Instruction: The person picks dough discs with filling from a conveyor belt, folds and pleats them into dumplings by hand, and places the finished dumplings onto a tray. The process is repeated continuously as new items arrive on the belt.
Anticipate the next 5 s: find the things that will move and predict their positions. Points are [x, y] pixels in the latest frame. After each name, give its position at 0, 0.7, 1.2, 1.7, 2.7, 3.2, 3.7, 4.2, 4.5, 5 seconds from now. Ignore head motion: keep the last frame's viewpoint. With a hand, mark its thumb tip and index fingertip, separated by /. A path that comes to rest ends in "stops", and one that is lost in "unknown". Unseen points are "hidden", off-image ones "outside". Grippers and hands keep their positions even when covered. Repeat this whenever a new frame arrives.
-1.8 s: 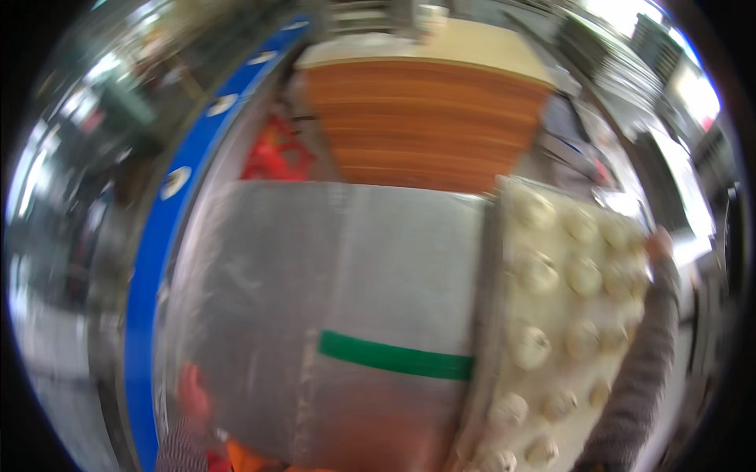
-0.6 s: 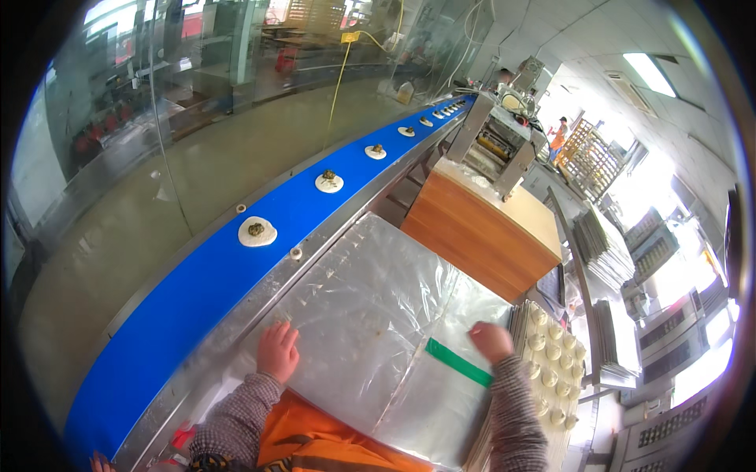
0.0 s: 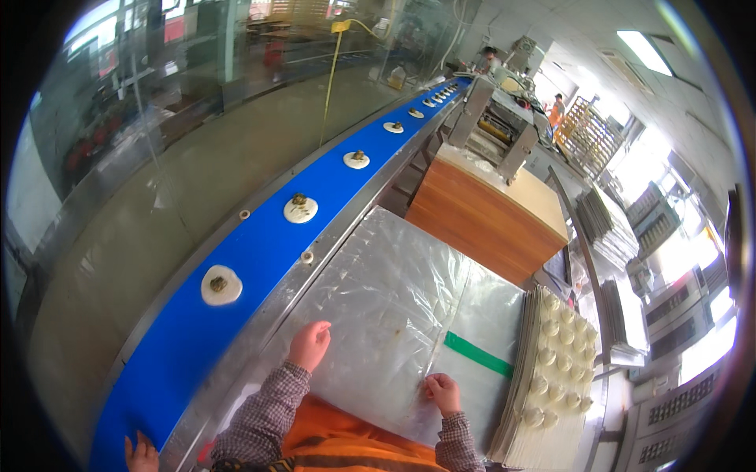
dough disc with filling (dumpling): [356, 159] [336, 181] [306, 208] [271, 242] [416, 383] [420, 399] [415, 398] [422, 401] [421, 398] [410, 396]
left hand: [327, 332]/[326, 324] [323, 191]/[311, 177] [294, 212]/[287, 206] [260, 242]/[248, 242] [383, 370]/[386, 362] [401, 393]/[403, 384] stops
right hand: [429, 378]/[426, 380] [433, 380]/[430, 382] [433, 382]/[431, 384] [433, 373]/[430, 375] [405, 367]/[404, 366] [412, 386]/[412, 381] [418, 392]/[418, 389] [415, 395]/[417, 392] stops

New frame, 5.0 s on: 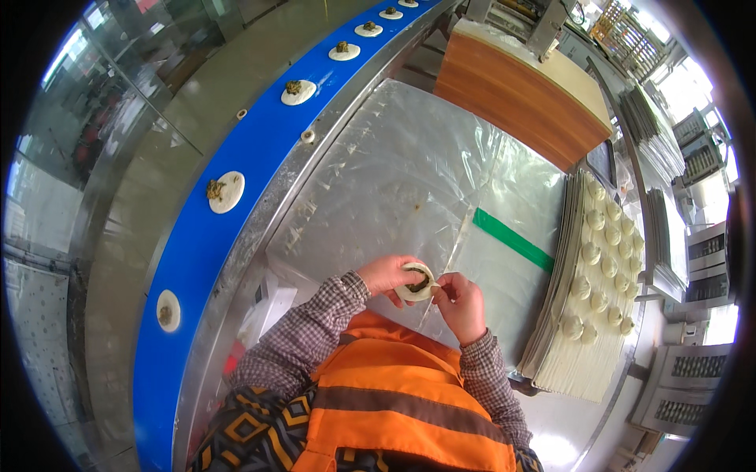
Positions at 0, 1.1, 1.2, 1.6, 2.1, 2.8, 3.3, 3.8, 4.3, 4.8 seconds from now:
dough disc with filling (dumpling): [415, 281] [413, 282] [413, 275] [417, 282] [416, 278] [431, 283] [445, 291] [455, 294] [523, 306] hidden
dough disc with filling: hidden hidden hidden [401, 61] [401, 61] [401, 61] [401, 61] [401, 61] [401, 61] [178, 265]
left hand: [423, 278]/[427, 275] [420, 278]/[427, 274] [420, 271]/[428, 270] [421, 280]/[429, 279] [424, 249]/[425, 279] [442, 259]/[445, 273] [459, 269]/[463, 280] [466, 265]/[477, 288] [503, 272]/[504, 284] [184, 260]/[168, 261]
right hand: [435, 288]/[438, 282] [429, 285]/[432, 278] [429, 283]/[431, 278] [433, 286]/[436, 277] [434, 284]/[437, 278] [445, 289]/[451, 281] [460, 297]/[466, 290] [469, 304]/[477, 294] [534, 310]/[536, 310] [412, 205]/[406, 188]

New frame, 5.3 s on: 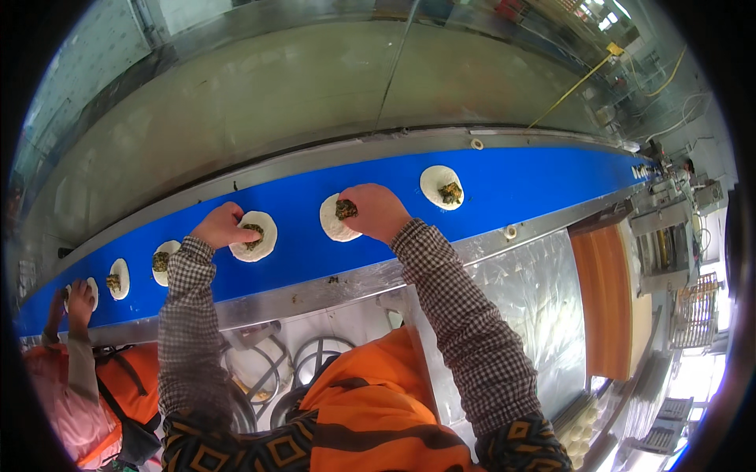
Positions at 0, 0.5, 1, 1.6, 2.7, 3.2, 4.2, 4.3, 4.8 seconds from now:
dough disc with filling: [253, 236] [196, 260] [366, 329] [442, 326] stops
dough disc with filling: [341, 217] [274, 236] [430, 274] [483, 298] stops
dough disc with filling (dumpling): [442, 186] [442, 186] [442, 186] [442, 186] [116, 268] [342, 291] [461, 384] [463, 379] [461, 388]
left hand: [255, 238]/[241, 222] [198, 262]/[196, 246] [347, 331]/[357, 314] [352, 274]/[345, 244] [116, 260]/[118, 256] [322, 276]/[346, 275] [482, 389]/[487, 377] [485, 385]/[487, 374] [481, 391]/[485, 383]
right hand: [344, 221]/[339, 200] [268, 244]/[278, 227] [428, 285]/[436, 251] [503, 287]/[514, 274] [508, 318]/[516, 308] [491, 343]/[495, 328] [493, 391]/[499, 385] [494, 392]/[500, 388] [488, 398]/[493, 393]

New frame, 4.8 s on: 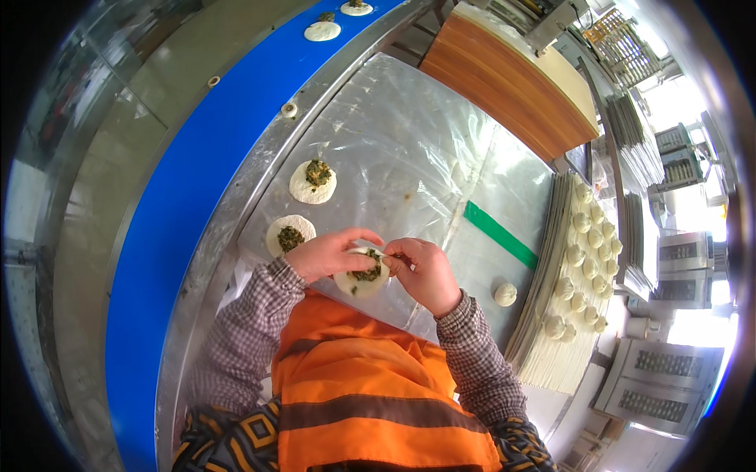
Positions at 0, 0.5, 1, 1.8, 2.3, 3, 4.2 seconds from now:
dough disc with filling (dumpling): [361, 270] [369, 262] [367, 254] [362, 247] [361, 255] [358, 257] [345, 269]
left hand: [372, 262]/[380, 248] [371, 266]/[381, 251] [371, 250]/[382, 239] [355, 226]/[373, 239] [340, 224]/[371, 237] [345, 231]/[366, 241] [334, 232]/[368, 245]
right hand: [387, 262]/[387, 254] [388, 261]/[387, 249] [388, 256]/[391, 250] [384, 253]/[385, 247] [378, 262]/[380, 250] [371, 266]/[373, 251] [358, 279]/[361, 263]

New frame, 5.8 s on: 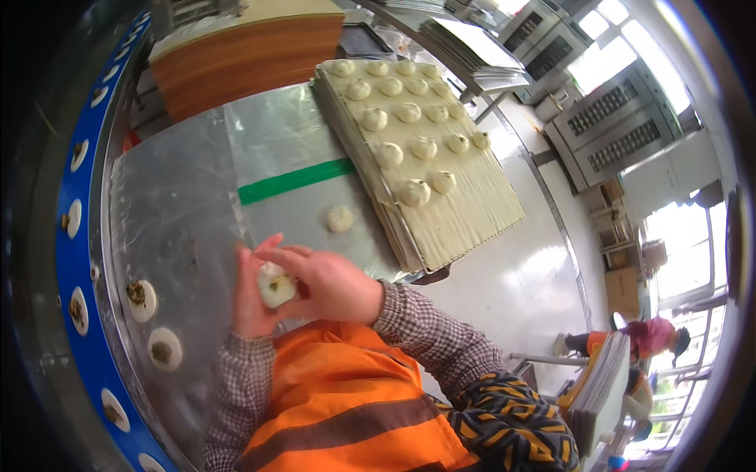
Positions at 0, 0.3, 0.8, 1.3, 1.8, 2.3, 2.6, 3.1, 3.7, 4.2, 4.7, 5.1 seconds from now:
dough disc with filling (dumpling): [276, 286] [479, 186] hidden hidden hidden hidden hidden hidden hidden hidden hidden hidden
dough disc with filling: [79, 310] [79, 310] [79, 310] outside outside outside outside [190, 307] [158, 279] [129, 250] stops
dough disc with filling: [73, 218] [73, 218] [73, 218] [73, 218] [173, 464] outside [139, 394] [153, 268] [132, 215] stops
dough disc with filling: hidden hidden [88, 192] [88, 192] [88, 192] [88, 192] [88, 192] [88, 192] [163, 414] [163, 454] outside [144, 215]
dough disc with filling: hidden hidden [91, 147] [91, 147] [91, 147] [91, 147] [91, 147] [91, 147] [131, 331] [135, 375] [109, 306] [134, 156]
left hand: [230, 250]/[277, 237] [316, 210]/[354, 209] outside outside outside outside outside [187, 306]/[182, 301] [140, 428]/[130, 431] [149, 460]/[146, 455] outside [114, 207]/[123, 197]
right hand: [282, 313]/[259, 263] [473, 199]/[480, 173] [478, 143]/[473, 128] [128, 416]/[113, 417] [169, 460]/[150, 455] outside [145, 395]/[127, 375] [146, 270]/[147, 254] [103, 358]/[94, 357] [116, 386]/[110, 367] [85, 302]/[79, 293] [113, 151]/[114, 152]

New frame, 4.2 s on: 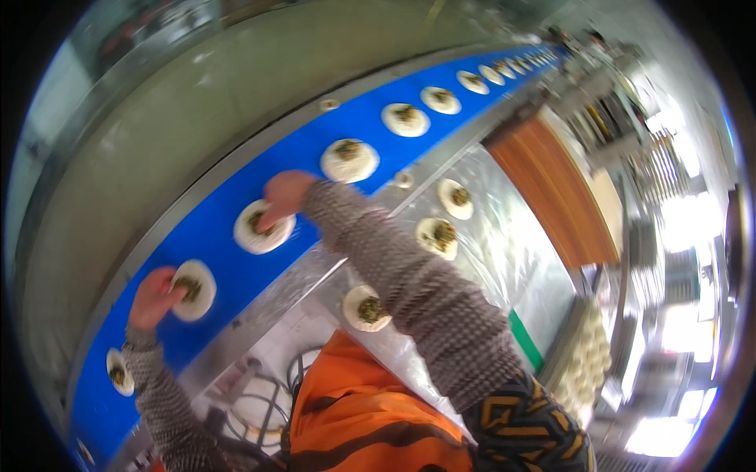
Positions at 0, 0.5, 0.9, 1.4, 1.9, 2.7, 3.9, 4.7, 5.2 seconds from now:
dough disc with filling: [191, 290] [152, 327] [456, 221] [463, 192] [466, 190] [472, 185] stops
dough disc with filling: [263, 227] [354, 202] [478, 160] [473, 172] [476, 170] [484, 167] stops
dough disc with filling: [472, 81] [472, 81] [472, 81] [472, 81] [366, 141] [250, 224] [476, 245] stops
dough disc with filling: [491, 74] [491, 74] [491, 74] [491, 74] [491, 74] [333, 167] [507, 203] stops
dough disc with filling: hidden [549, 95] [549, 95] [549, 95] [549, 95] [549, 95] [549, 95] [260, 216] [257, 282]
dough disc with filling: hidden [551, 89] [551, 89] [551, 89] [551, 89] [551, 89] [551, 89] [322, 171] [398, 217]
left hand: [185, 292]/[182, 276] [152, 320]/[152, 300] [483, 211]/[480, 204] [470, 185]/[463, 169] [347, 163]/[340, 140] [237, 224]/[227, 208] [392, 171]/[386, 148] [232, 240]/[219, 225] [185, 279]/[179, 267]
right hand: [261, 230]/[275, 208] [395, 210]/[382, 178] [498, 155]/[491, 148] [485, 164]/[490, 153] [410, 112]/[411, 95] [312, 189]/[313, 162] [468, 163]/[471, 141] [319, 175]/[324, 153] [314, 224]/[315, 184]

